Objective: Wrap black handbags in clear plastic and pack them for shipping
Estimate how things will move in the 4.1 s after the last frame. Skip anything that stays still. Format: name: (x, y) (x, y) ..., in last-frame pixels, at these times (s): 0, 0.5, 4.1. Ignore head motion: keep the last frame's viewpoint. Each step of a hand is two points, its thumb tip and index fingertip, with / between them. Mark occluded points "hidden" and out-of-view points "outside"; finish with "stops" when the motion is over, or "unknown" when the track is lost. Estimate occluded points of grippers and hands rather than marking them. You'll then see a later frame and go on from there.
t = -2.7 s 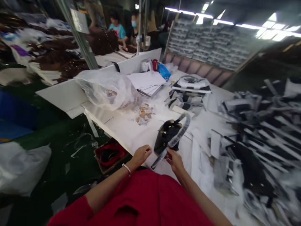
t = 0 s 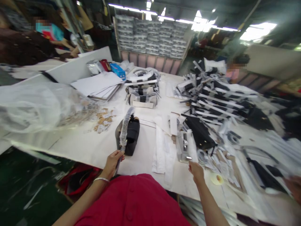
black handbag with plastic-wrapped handle: (128, 135) (124, 136) (118, 135)
right hand: (189, 160)/(192, 165) (153, 163)/(157, 166) (114, 155)/(115, 159)

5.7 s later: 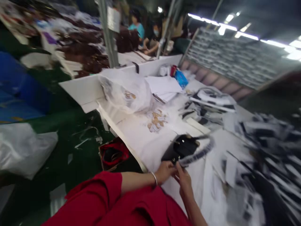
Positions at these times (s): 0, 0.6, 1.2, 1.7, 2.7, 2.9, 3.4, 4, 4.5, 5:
black handbag with plastic-wrapped handle: (182, 149) (185, 152) (184, 151) (183, 152) (182, 153) (182, 154) (175, 155) (178, 146) (177, 146) (171, 148)
left hand: (178, 169)/(175, 171) (181, 171)/(176, 173) (180, 170)/(175, 172) (180, 180)/(176, 183) (181, 149)/(186, 147) (180, 151)/(183, 146) (186, 155)/(186, 157) (188, 149)/(192, 143) (186, 147)/(188, 147) (172, 147)/(174, 145)
right hand: (173, 160)/(172, 160) (181, 166)/(181, 172) (179, 168)/(177, 170) (180, 167)/(179, 172) (178, 171)/(177, 170) (185, 175)/(185, 173) (198, 174)/(196, 173) (184, 165)/(192, 160) (190, 165)/(190, 164) (177, 171)/(181, 158)

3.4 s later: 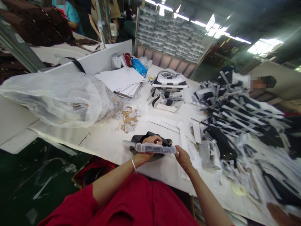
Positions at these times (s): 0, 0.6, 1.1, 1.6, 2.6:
black handbag with plastic-wrapped handle: (151, 146) (152, 135) (151, 137) (148, 140) (149, 141)
left hand: (159, 143)/(160, 144) (160, 135)/(162, 128) (158, 134)/(160, 133) (148, 139)/(150, 136) (145, 157)/(146, 143)
right hand: (174, 150)/(173, 149) (163, 149)/(168, 140) (166, 147)/(167, 145) (159, 158)/(158, 145) (153, 154)/(148, 145)

